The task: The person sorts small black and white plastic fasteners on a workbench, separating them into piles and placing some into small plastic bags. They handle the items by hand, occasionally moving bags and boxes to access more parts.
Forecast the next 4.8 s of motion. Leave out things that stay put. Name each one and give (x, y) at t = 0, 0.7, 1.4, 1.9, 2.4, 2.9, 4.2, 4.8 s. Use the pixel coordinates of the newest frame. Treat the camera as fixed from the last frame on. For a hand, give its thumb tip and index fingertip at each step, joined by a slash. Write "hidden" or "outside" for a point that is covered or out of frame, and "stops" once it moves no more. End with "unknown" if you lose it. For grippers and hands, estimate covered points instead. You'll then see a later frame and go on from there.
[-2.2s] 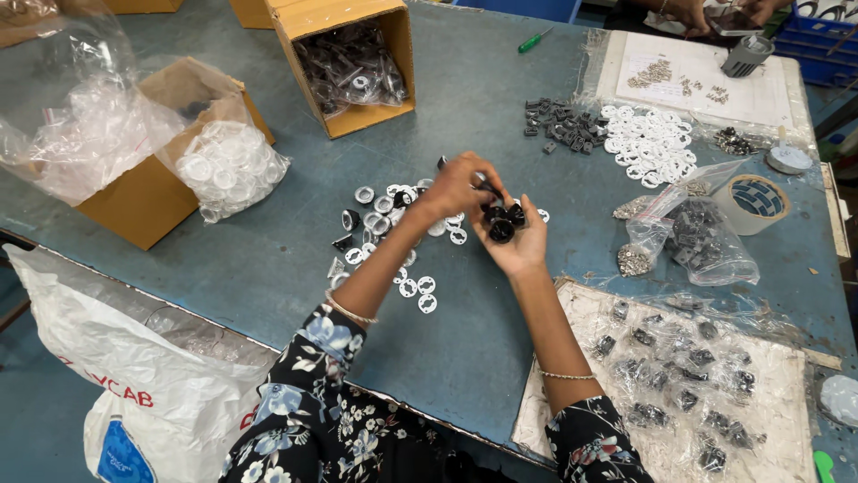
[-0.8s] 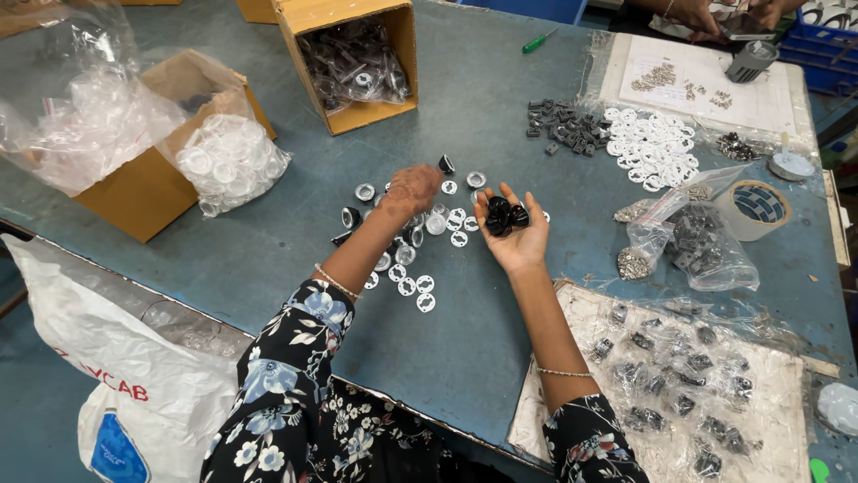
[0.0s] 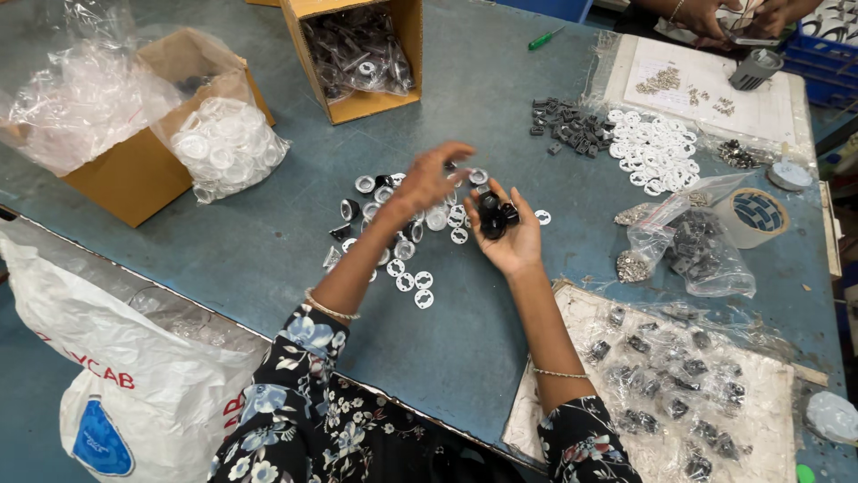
bunch of black plastic caps: (495, 215) (483, 218) stops
left hand: (466, 178)/(466, 156) (468, 184)/(464, 167) (402, 204)/(417, 193) (423, 196)/(420, 179) (446, 159)/(435, 136) (385, 177)/(382, 169) (453, 176)/(458, 159) (391, 229)/(397, 221)
right hand: (515, 191)/(491, 182) (507, 193)/(480, 190) (506, 192)/(480, 184) (505, 193)/(478, 187) (506, 195)/(481, 185) (500, 196)/(475, 191) (498, 196)/(473, 194) (505, 195)/(476, 189)

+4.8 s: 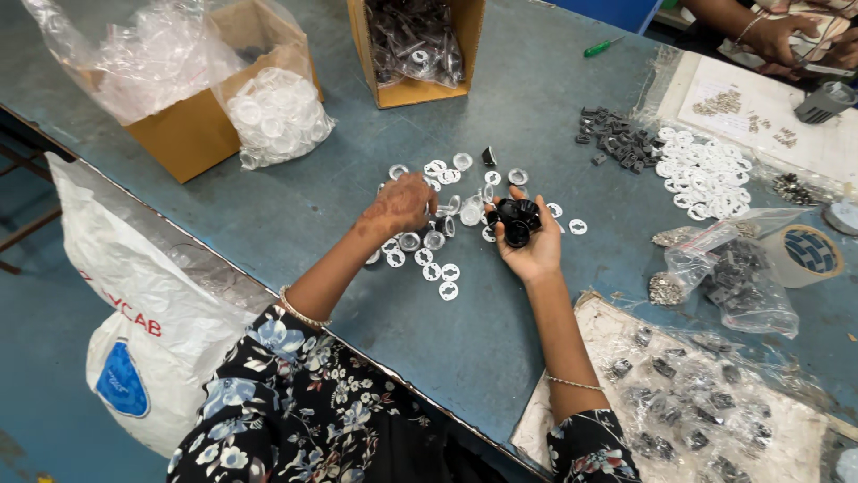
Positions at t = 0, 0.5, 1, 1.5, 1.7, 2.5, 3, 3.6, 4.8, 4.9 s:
bunch of black plastic caps: (515, 220) (517, 224) (516, 225) (514, 223) (513, 223) (516, 223) (517, 223) (395, 72) hidden hidden
left hand: (424, 218)/(432, 211) (413, 233)/(423, 225) (418, 230)/(422, 210) (426, 222)/(436, 211) (441, 235)/(447, 222) (513, 210)/(518, 196) (360, 184)/(363, 172) (263, 216)/(264, 210) stops
right hand: (541, 196)/(513, 188) (539, 198)/(510, 192) (538, 199)/(509, 193) (537, 197)/(506, 192) (536, 197)/(506, 193) (540, 195)/(518, 202) (541, 199)/(518, 188) (410, 48)/(386, 39) (368, 148)/(357, 141) (378, 206)/(360, 191)

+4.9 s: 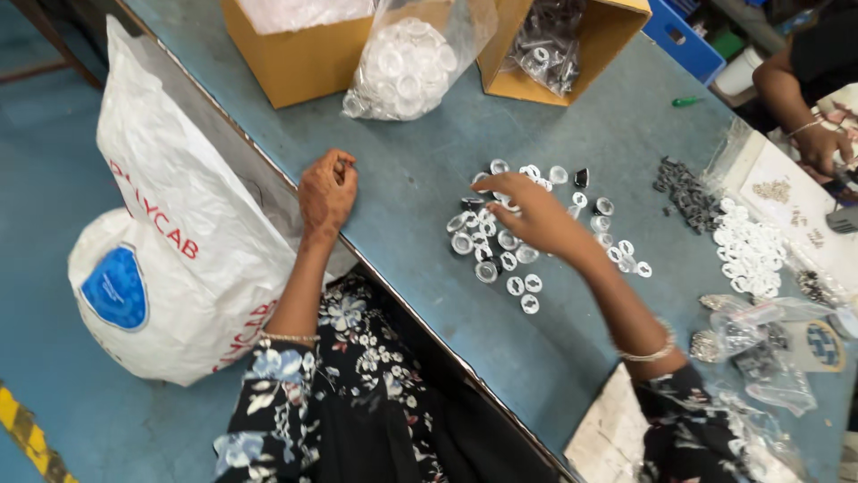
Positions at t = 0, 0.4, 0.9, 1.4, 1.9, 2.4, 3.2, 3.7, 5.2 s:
black cap with clear lens: (472, 203) (486, 209) (539, 270) (539, 275) (547, 277) (540, 279) (551, 273) (550, 270) (544, 270)
black conical plastic cap: (493, 263) (493, 263) (493, 263) (493, 263) (493, 263) (493, 263) (501, 233) (522, 277) (520, 276)
left hand: (351, 166)/(350, 161) (406, 194)/(404, 174) (546, 281)/(542, 256) (548, 292)/(551, 263) (545, 270)/(541, 271) (537, 262)/(538, 261) (509, 244)/(503, 224) (549, 285)/(544, 260) (537, 266)/(538, 268)
right hand: (490, 204)/(476, 183) (485, 220)/(488, 200) (550, 273)/(547, 255) (558, 281)/(550, 264) (561, 277)/(548, 266) (550, 279)/(549, 258) (554, 279)/(558, 262) (560, 275)/(555, 265) (546, 281)/(548, 258)

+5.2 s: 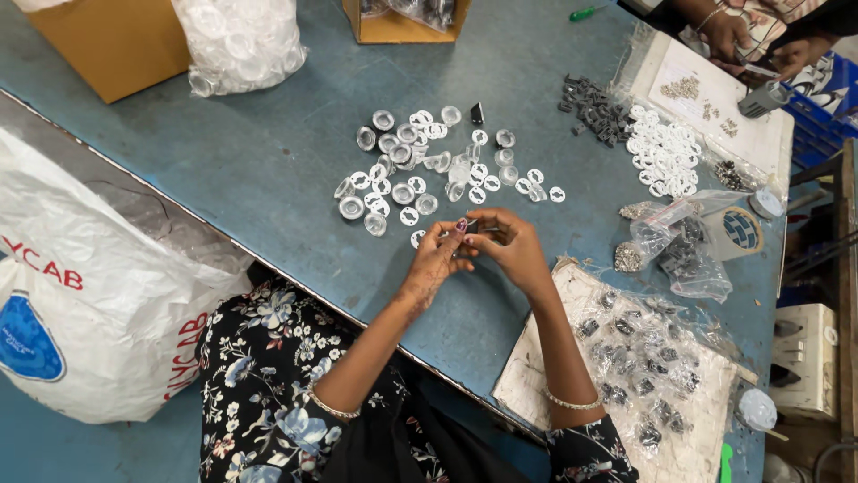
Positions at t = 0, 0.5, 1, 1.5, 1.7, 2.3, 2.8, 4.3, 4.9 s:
black cap with clear lens: (468, 227) (478, 225) (485, 217) (478, 229) (477, 232) (477, 245) (477, 239) (471, 264) (474, 249)
black conical plastic cap: (445, 239) (441, 264) (447, 260) (444, 260) (440, 263) (441, 264) (433, 263) stops
left hand: (460, 224)/(465, 224) (464, 253)/(458, 234) (467, 253)/(462, 236) (463, 255)/(459, 236) (461, 255)/(461, 239) (465, 255)/(472, 239) (452, 252)/(458, 238) (464, 274)/(469, 259) (458, 255)/(456, 237)
right hand: (469, 239)/(467, 214) (475, 234)/(481, 205) (478, 224)/(490, 200) (485, 235)/(496, 218) (478, 242)/(484, 221) (475, 256)/(480, 232) (477, 248)/(495, 226) (470, 284)/(464, 247) (471, 268)/(476, 234)

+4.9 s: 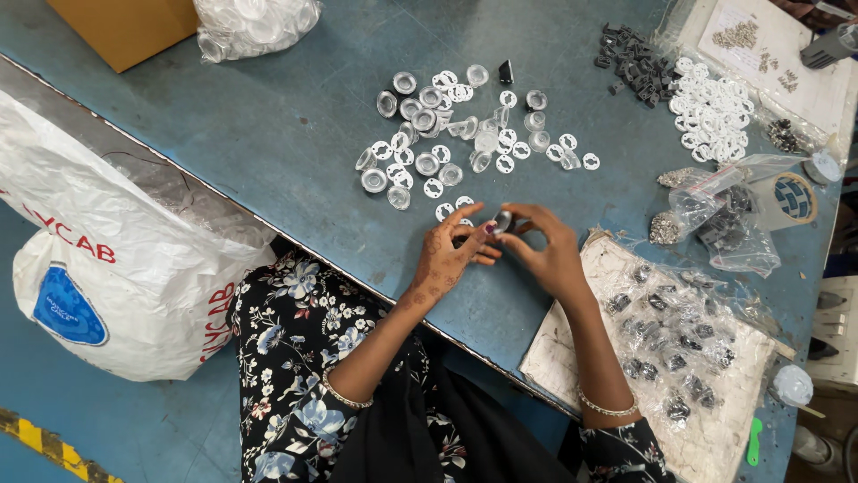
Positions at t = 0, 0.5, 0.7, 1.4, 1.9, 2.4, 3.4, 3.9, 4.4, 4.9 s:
black cap with clear lens: (503, 221) (528, 203) (514, 216) (503, 231) (504, 244) (500, 245) (499, 240) (496, 245) (497, 255) (500, 248)
left hand: (486, 228)/(483, 208) (478, 224)/(476, 203) (485, 230)/(488, 212) (494, 253)/(491, 216) (501, 262)/(499, 233) (498, 262)/(493, 236) (497, 259)/(493, 228) (495, 259)/(491, 238) (486, 260)/(488, 250) (485, 256)/(488, 229)
right hand: (500, 241)/(506, 205) (515, 224)/(529, 198) (512, 234)/(517, 207) (507, 244)/(500, 223) (510, 253)/(506, 238) (511, 250)/(500, 237) (511, 244)/(508, 234) (499, 266)/(495, 234) stops

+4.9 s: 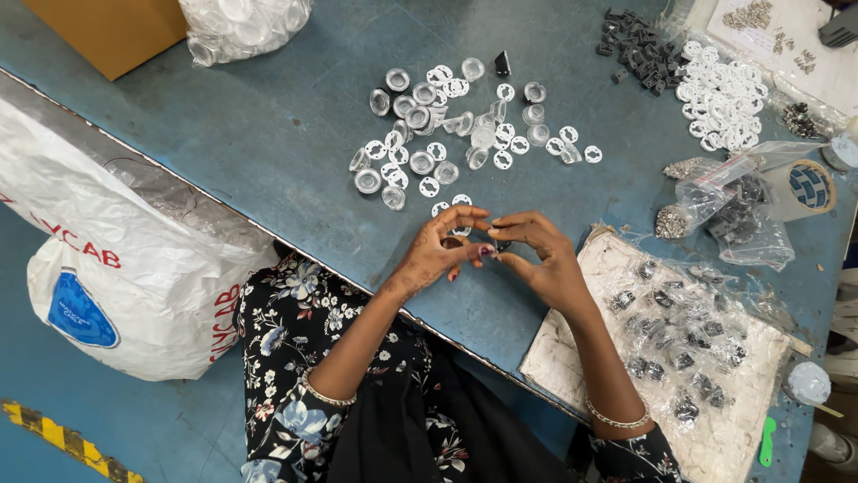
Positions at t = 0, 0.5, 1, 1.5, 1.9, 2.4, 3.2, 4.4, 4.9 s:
black conical plastic cap: (452, 243) (454, 244) (453, 246) (454, 244) (448, 243) (446, 244) (446, 244) (468, 249) (473, 249)
left hand: (485, 250)/(488, 222) (489, 253)/(482, 242) (490, 257)/(483, 236) (491, 258)/(484, 222) (485, 251)/(484, 233) (481, 257)/(481, 238) (481, 258)/(482, 246) (486, 264)/(482, 235) (486, 264)/(480, 238)

